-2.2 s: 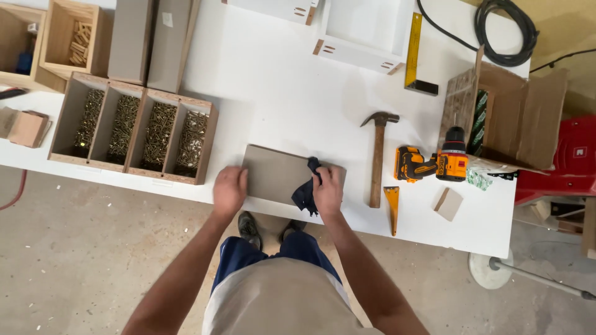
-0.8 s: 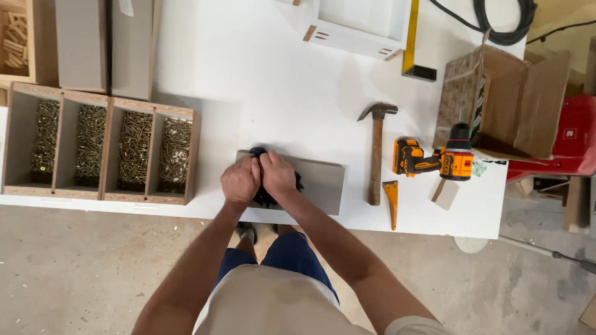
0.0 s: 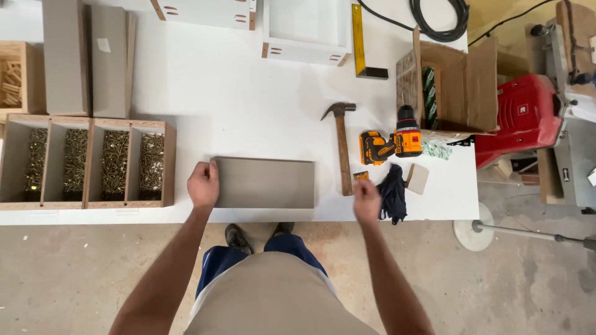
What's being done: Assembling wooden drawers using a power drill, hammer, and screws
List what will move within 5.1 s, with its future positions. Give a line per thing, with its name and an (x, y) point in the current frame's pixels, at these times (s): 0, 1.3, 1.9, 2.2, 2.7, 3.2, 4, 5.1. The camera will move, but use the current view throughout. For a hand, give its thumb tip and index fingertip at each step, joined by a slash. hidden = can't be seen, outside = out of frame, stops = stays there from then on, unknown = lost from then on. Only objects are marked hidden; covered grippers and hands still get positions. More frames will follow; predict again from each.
grey wooden panel with two holes: (264, 183) (278, 172) (310, 153) (366, 160) (356, 168) (326, 160) (266, 197) (266, 164)
left hand: (214, 166)/(213, 172) (198, 181)/(187, 156) (326, 252)/(331, 232) (241, 188)/(213, 163) (305, 208)/(302, 206) (325, 242)/(317, 246) (294, 168)/(271, 165) (223, 170)/(210, 164)
right hand: (354, 183)/(353, 182) (345, 176)/(338, 171) (373, 178)/(362, 177) (425, 194)/(404, 189) (417, 199)/(396, 194) (387, 189)/(371, 184) (320, 163)/(319, 162) (310, 164)/(317, 159)

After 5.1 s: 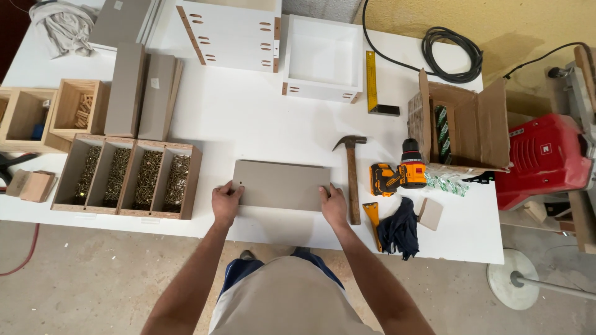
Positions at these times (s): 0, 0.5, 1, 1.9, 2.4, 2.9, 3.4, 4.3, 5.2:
small wooden dowel: hidden hidden hidden hidden hidden (215, 169) (305, 212) (321, 188) (319, 188)
left hand: (242, 188)/(231, 183) (243, 190)/(230, 183) (178, 180)/(176, 186) (62, 118)/(70, 112) (80, 111)/(81, 115) (207, 170)/(209, 161) (302, 215)/(302, 210) (290, 211)/(287, 209) (265, 210)/(259, 206)
right hand: (322, 187)/(330, 184) (319, 189)/(330, 183) (269, 218)/(269, 221) (227, 211)/(226, 217) (223, 209)/(223, 212) (241, 201)/(242, 190) (309, 211)/(308, 210) (324, 193)/(324, 194) (261, 207)/(262, 206)

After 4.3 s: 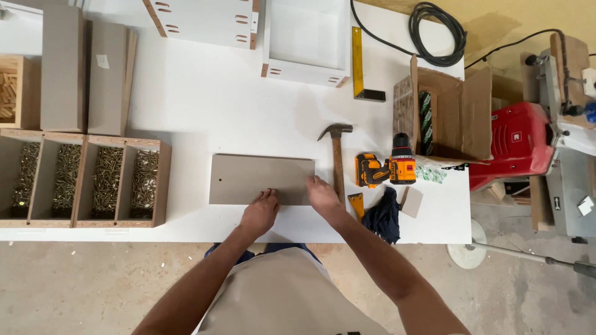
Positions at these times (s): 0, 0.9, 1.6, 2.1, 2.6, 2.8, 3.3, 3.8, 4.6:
claw hammer with wooden handle: (337, 160) (337, 160) (337, 160) (337, 160) (336, 156) (339, 156) (328, 210) (322, 205) (270, 197)
small wooden dowel: hidden (249, 207) (222, 174) stops
left hand: (277, 207)/(273, 204) (252, 210)/(245, 206) (239, 219)/(235, 201) (239, 221)/(235, 201) (267, 195)/(267, 185) (284, 179)/(283, 163) stops
right hand: (312, 186)/(311, 186) (248, 209)/(250, 207) (224, 183)/(225, 177) (226, 184)/(224, 179) (330, 163)/(340, 157) (336, 162)/(343, 157) (326, 218)/(329, 217) (320, 211)/(323, 209) (267, 206)/(272, 197)

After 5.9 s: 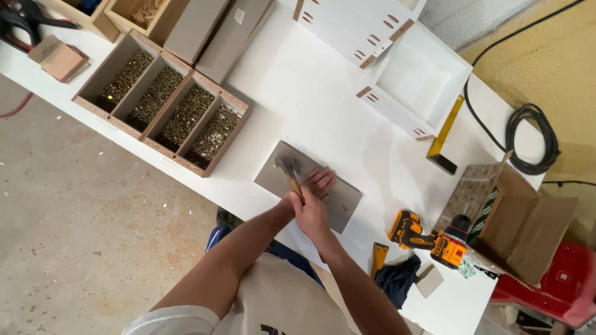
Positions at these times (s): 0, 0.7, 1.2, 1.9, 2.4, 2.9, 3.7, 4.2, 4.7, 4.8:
claw hammer with wooden handle: (297, 188) (293, 205) (276, 197) (278, 190) (327, 182) (335, 179) (334, 176) (348, 188) (369, 252) (367, 248)
left hand: (330, 199)/(336, 181) (259, 184)/(286, 148) (259, 183)/(286, 149) (260, 184)/(286, 149) (267, 165)/(271, 160) (267, 191)/(266, 191) (269, 170)/(268, 159) (278, 163)/(268, 162) (307, 209)/(318, 186) (307, 208)/(318, 185)
right hand: (290, 197)/(299, 187) (292, 206)/(281, 210) (278, 196)/(268, 199) (273, 195)/(275, 206) (314, 183)/(309, 191) (316, 186)/(313, 193) (315, 189)/(312, 194) (316, 188)/(315, 192) (345, 243)/(346, 252) (343, 239)/(345, 246)

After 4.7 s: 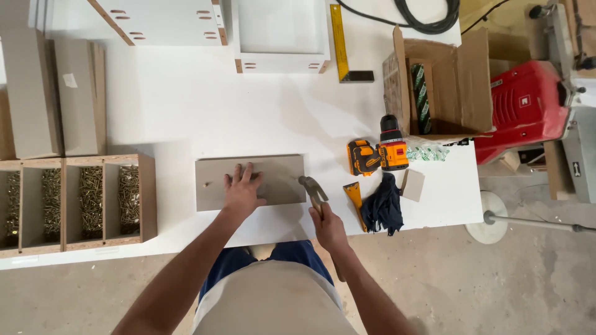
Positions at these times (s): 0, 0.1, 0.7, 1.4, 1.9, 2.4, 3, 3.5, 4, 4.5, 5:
grey wooden panel with two holes: (250, 182) (249, 181) (241, 193) stops
claw hammer with wooden handle: (319, 208) (315, 205) (324, 141) stops
white drawer box with beige bottom: hidden hidden outside outside outside outside (167, 9) (183, 188) (245, 261) (254, 245) (249, 172)
left hand: (264, 201)/(261, 175) (264, 201)/(261, 175) (259, 207)/(255, 206) (210, 208)/(220, 203) (153, 243)/(162, 255) unknown
right hand: (311, 209)/(319, 215) (307, 206)/(315, 211) (322, 145)/(327, 140) (240, 202)/(238, 183) (181, 35)/(186, 63) outside/(152, 0) (200, 92)/(194, 99) (248, 242)/(262, 224) (319, 249)/(316, 254) (301, 223)/(296, 220) (282, 190)/(290, 172)

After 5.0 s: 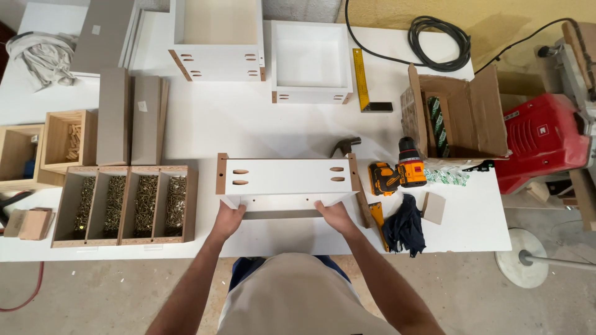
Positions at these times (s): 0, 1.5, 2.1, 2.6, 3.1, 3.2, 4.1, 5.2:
white drawer box with beige bottom: (286, 184) (288, 181) (288, 177) (297, 190) (290, 198) (289, 194) (284, 191) (276, 190)
left hand: (245, 206)/(233, 185) (243, 199)/(234, 187) (243, 202)/(238, 193) (245, 190)/(239, 180) (252, 202)/(244, 184) (251, 201)/(245, 186) (212, 203)/(215, 190) (256, 143)/(253, 120)
right hand: (314, 202)/(321, 187) (315, 194)/(326, 183) (315, 191)/(330, 183) (240, 246)/(256, 246) (134, 188)/(166, 174) (138, 194)/(168, 180) (315, 167)/(323, 155) (312, 168)/(320, 138)

